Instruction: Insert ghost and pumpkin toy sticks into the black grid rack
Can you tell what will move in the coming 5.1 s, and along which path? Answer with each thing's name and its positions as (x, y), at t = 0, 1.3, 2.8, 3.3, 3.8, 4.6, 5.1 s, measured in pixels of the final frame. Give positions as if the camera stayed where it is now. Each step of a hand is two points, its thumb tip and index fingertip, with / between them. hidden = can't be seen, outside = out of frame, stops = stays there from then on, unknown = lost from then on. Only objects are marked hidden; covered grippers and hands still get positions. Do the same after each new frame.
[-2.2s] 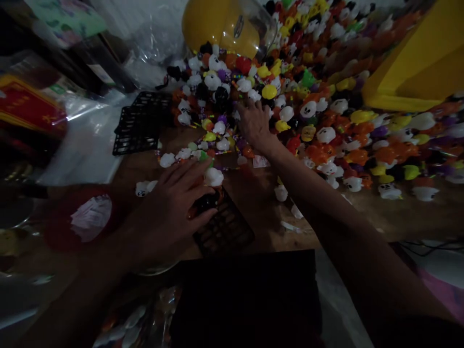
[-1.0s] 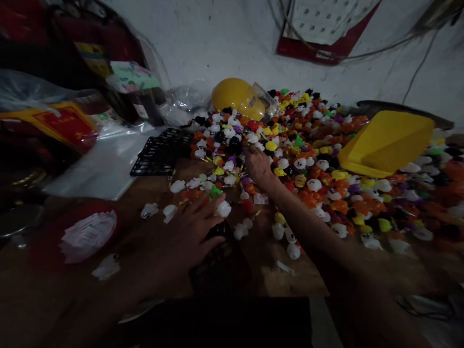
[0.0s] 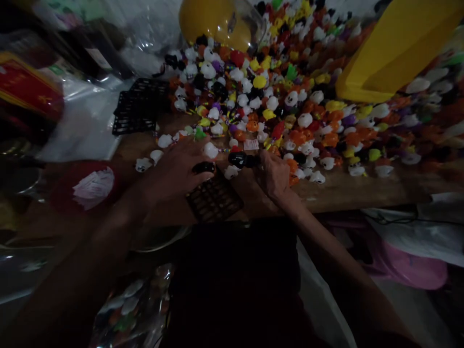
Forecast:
black grid rack: (213, 197) (213, 197) (213, 197) (213, 197) (213, 197) (206, 183) (211, 184)
black toy stick: (239, 159) (231, 158) (221, 162) (220, 166) (209, 144) stops
left hand: (211, 172)/(214, 165) (211, 171)/(212, 163) (208, 177)/(209, 163) (220, 173)/(222, 160) (191, 225)/(194, 217) (194, 208)/(192, 199) (196, 201)/(198, 194)
right hand: (257, 165)/(254, 163) (221, 170)/(221, 174) (221, 174)/(220, 176) (221, 175)/(218, 176) (247, 169)/(244, 165) (208, 195)/(209, 199) (198, 197)/(203, 197)

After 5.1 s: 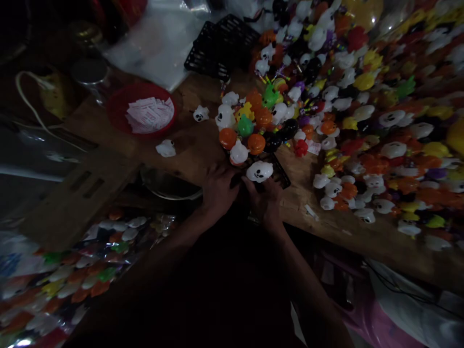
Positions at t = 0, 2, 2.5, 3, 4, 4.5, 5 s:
white ghost toy stick: (260, 172) hidden hidden (223, 183) (213, 192) (219, 191) (297, 191)
yellow pumpkin toy stick: hidden hidden (303, 57) (309, 165) (248, 168) (241, 161) (252, 164)
right hand: (245, 177)/(246, 178) (309, 84)/(303, 92) (314, 86)/(313, 92) (282, 177)/(282, 182) (233, 174)/(238, 182) (241, 175)/(239, 168) (265, 193)/(259, 191)

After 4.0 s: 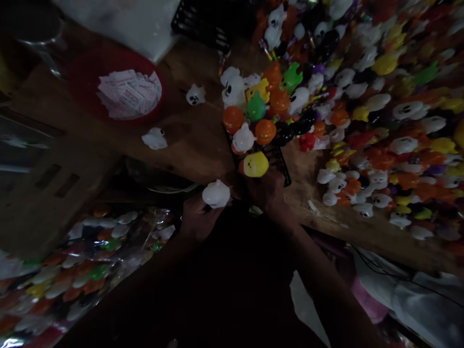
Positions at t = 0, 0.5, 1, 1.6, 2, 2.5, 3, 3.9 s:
black grid rack: (267, 162) (267, 162) (267, 162) (261, 173) (256, 175) (265, 173) (267, 177) (264, 163)
white ghost toy stick: (216, 194) (224, 194) (322, 200) (285, 158) (281, 159) stops
yellow pumpkin toy stick: (255, 165) (248, 157) (265, 164) stops
left hand: (228, 199)/(227, 192) (229, 200)/(228, 196) (237, 200)/(238, 193) (245, 169)/(243, 166) (245, 169)/(239, 166) (244, 171)/(239, 165) (247, 171)/(239, 167) (246, 176)/(244, 175)
right hand: (236, 170)/(240, 178) (245, 171)/(242, 163) (273, 194)/(265, 190) (258, 164)/(255, 167) (256, 163)/(255, 172) (256, 165)/(254, 171) (280, 174)/(273, 165) (258, 172)/(253, 175)

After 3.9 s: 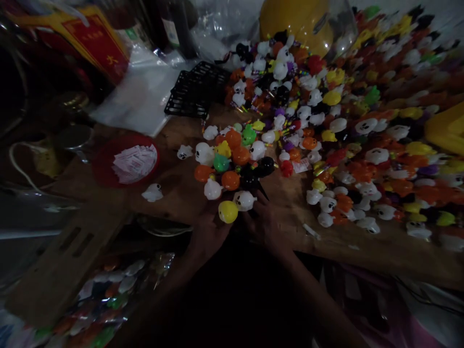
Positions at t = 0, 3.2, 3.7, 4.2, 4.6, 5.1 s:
black grid rack: (243, 198) (255, 216) (252, 221) (249, 225) stops
orange and purple pumpkin toy stick: hidden (273, 190) (229, 212) (223, 208) (219, 206) hidden
left hand: (231, 212)/(231, 211) (219, 206)/(230, 210) unknown
right hand: (240, 207)/(236, 210) (315, 197)/(307, 186) (247, 210)/(245, 221) unknown

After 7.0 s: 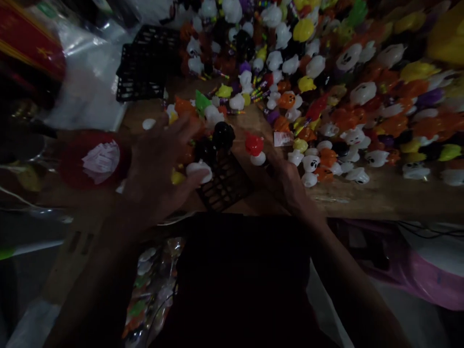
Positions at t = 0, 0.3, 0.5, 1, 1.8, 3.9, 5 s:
orange and purple pumpkin toy stick: hidden hidden hidden hidden hidden (245, 158) (254, 160)
red and white toy stick: (254, 146) (230, 186) (221, 186) (206, 190) (209, 189) (180, 197) (180, 197)
right hand: (255, 166)/(253, 161) (228, 197)/(226, 195) (207, 198)/(208, 195) (201, 200)/(206, 197) (204, 199)/(212, 198) (260, 171)/(258, 173) (247, 179)/(245, 175)

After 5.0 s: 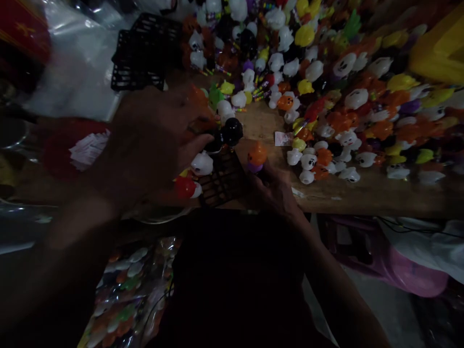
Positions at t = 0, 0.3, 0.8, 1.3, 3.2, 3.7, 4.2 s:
orange and purple pumpkin toy stick: (257, 157) (245, 149) (234, 160) (227, 166) (225, 154) stops
left hand: (211, 143)/(204, 120) (214, 140)/(217, 115) (209, 156)/(207, 142) unknown
right hand: (249, 175)/(247, 172) (234, 165)/(232, 165) (227, 167)/(226, 172) (234, 171)/(227, 173) (215, 140)/(201, 145) (184, 151)/(195, 163) (197, 140)/(206, 147)

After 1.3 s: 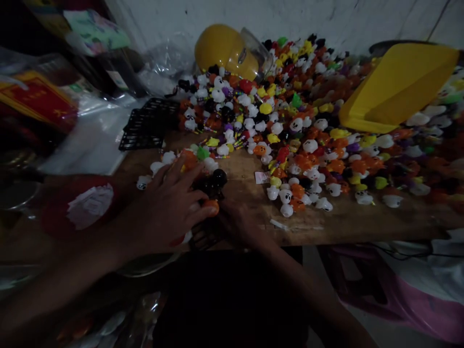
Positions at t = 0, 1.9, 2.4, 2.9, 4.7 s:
right hand: (218, 210)/(212, 212) (197, 190)/(186, 194) (172, 200)/(182, 207) (184, 189)/(192, 192) (249, 206)/(240, 189)

